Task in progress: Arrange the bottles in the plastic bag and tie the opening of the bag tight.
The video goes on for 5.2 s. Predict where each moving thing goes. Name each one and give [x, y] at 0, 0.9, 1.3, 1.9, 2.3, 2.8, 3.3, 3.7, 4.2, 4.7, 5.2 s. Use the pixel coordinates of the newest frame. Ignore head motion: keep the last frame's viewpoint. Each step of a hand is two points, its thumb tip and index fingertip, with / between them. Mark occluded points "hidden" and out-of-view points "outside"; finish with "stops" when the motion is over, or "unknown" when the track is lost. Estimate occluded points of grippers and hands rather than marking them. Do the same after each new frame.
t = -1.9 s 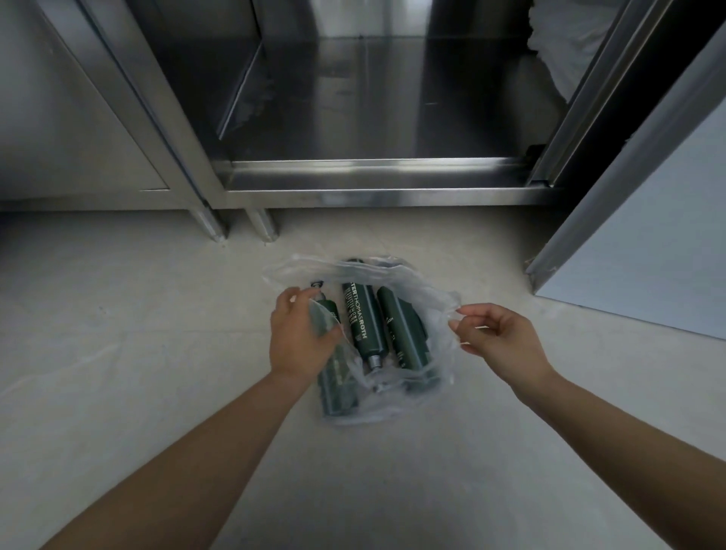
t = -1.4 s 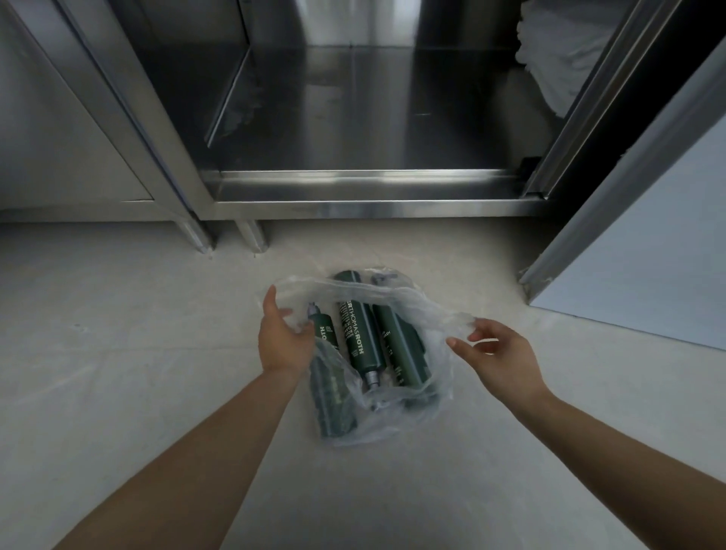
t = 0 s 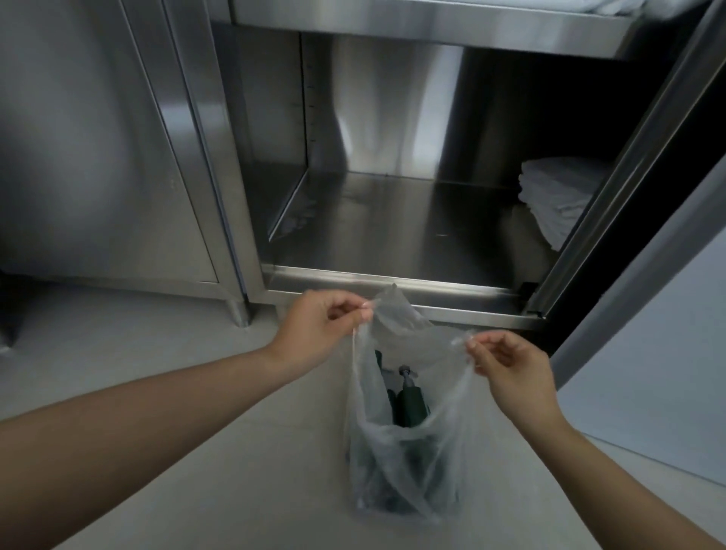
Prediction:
clear plastic bag of green bottles: [406, 422] [399, 438] [395, 447] [389, 445] [385, 438] [386, 438] [387, 439] [389, 442] [388, 442] [388, 446] [388, 450]
left hand: [369, 312]/[373, 307] [391, 357]/[384, 354] [390, 370]/[393, 350] [369, 345]/[370, 345] [361, 343]/[360, 343] [361, 344]/[360, 345] [360, 344]/[360, 345] [368, 353]/[369, 335] [366, 351]/[365, 347] [370, 357]/[371, 343] [377, 366]/[362, 362]
right hand: [470, 343]/[468, 342] [412, 360]/[414, 361] [387, 362]/[390, 362] [368, 367]/[365, 347] [384, 356]/[381, 366] [387, 348]/[377, 343] [381, 357]/[376, 356] [378, 360]/[384, 335] [371, 365]/[362, 364] [365, 367]/[357, 363] [368, 376]/[364, 358]

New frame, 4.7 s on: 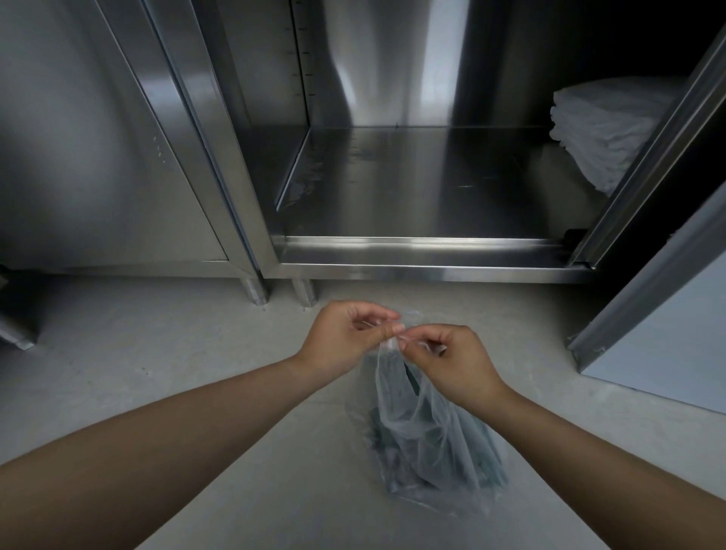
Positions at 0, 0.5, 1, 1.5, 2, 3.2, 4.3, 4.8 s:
left hand: [403, 328]/[403, 312] [412, 338]/[395, 334] [410, 340]/[413, 327] [427, 334]/[427, 326] [415, 327]/[414, 321] [426, 353]/[428, 332] [420, 338]/[421, 333] [425, 342]/[426, 338]
right hand: [399, 340]/[389, 336] [404, 350]/[397, 330] [432, 327]/[429, 331] [430, 325]/[429, 317] [429, 347]/[434, 324] [436, 340]/[426, 337] [427, 357]/[428, 335] [427, 360]/[423, 338]

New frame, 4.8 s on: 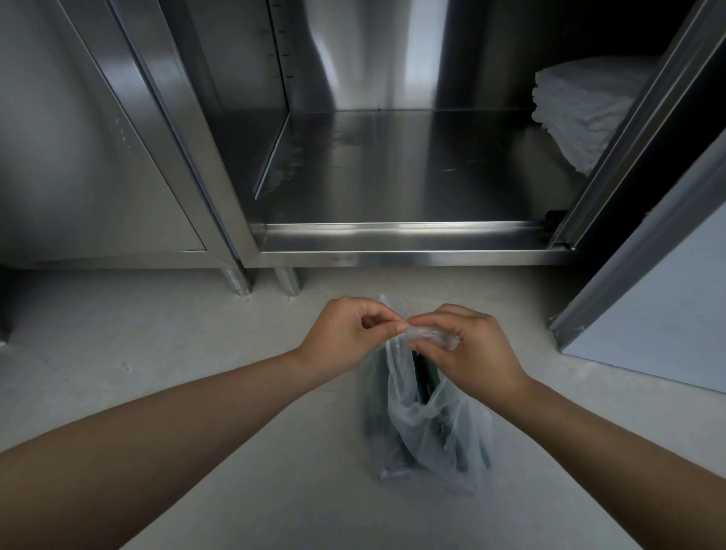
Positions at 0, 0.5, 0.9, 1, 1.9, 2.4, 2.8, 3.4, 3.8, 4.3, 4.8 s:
left hand: [406, 326]/[408, 323] [415, 327]/[414, 323] [420, 326]/[421, 322] [422, 327]/[424, 320] [421, 344]/[416, 332] [420, 339]/[423, 327] [417, 338]/[420, 328] [417, 336]/[423, 330] [423, 338]/[420, 333] [418, 330]/[419, 326] [406, 334]/[410, 332]
right hand: [408, 344]/[404, 323] [423, 343]/[416, 330] [429, 332]/[425, 332] [432, 328]/[428, 330] [428, 332]/[428, 335] [426, 329]/[423, 316] [425, 338]/[416, 332] [418, 355]/[415, 332] [422, 331]/[422, 333] [439, 321]/[442, 332] [470, 330]/[471, 341]

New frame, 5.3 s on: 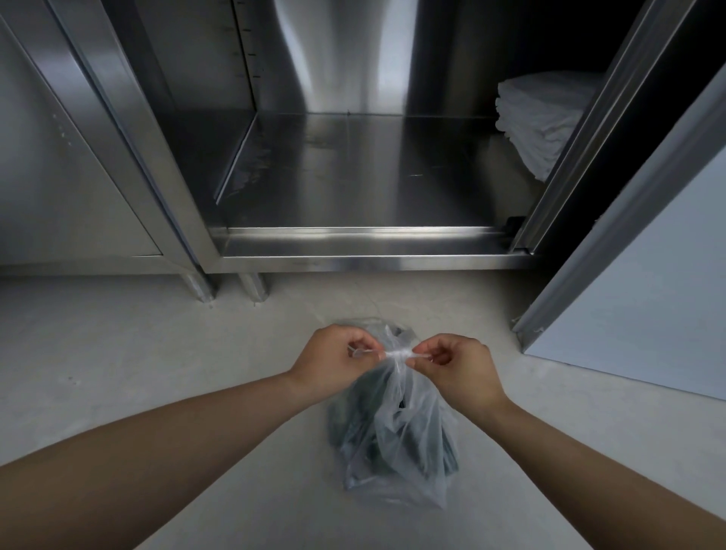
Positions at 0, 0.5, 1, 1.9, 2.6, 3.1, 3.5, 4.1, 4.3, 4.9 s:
clear plastic bag of green bottles: [395, 420] [393, 405] [396, 407] [402, 394] [389, 399] [397, 407] [400, 404] [385, 402] [390, 398] [385, 393]
left hand: [383, 354]/[384, 354] [367, 346]/[366, 345] [348, 361]/[355, 354] [327, 356]/[323, 355] [340, 346]/[339, 346] [400, 373]/[392, 349] [379, 341]/[384, 342] [337, 351]/[340, 352] [345, 363]/[349, 364] [349, 362]/[346, 343]
right hand: [405, 358]/[412, 354] [431, 350]/[435, 355] [426, 375]/[422, 370] [464, 367]/[467, 373] [421, 352]/[423, 354] [400, 370]/[391, 355] [404, 357]/[399, 341] [363, 353]/[362, 366] [374, 353]/[381, 363] [369, 350]/[365, 354]

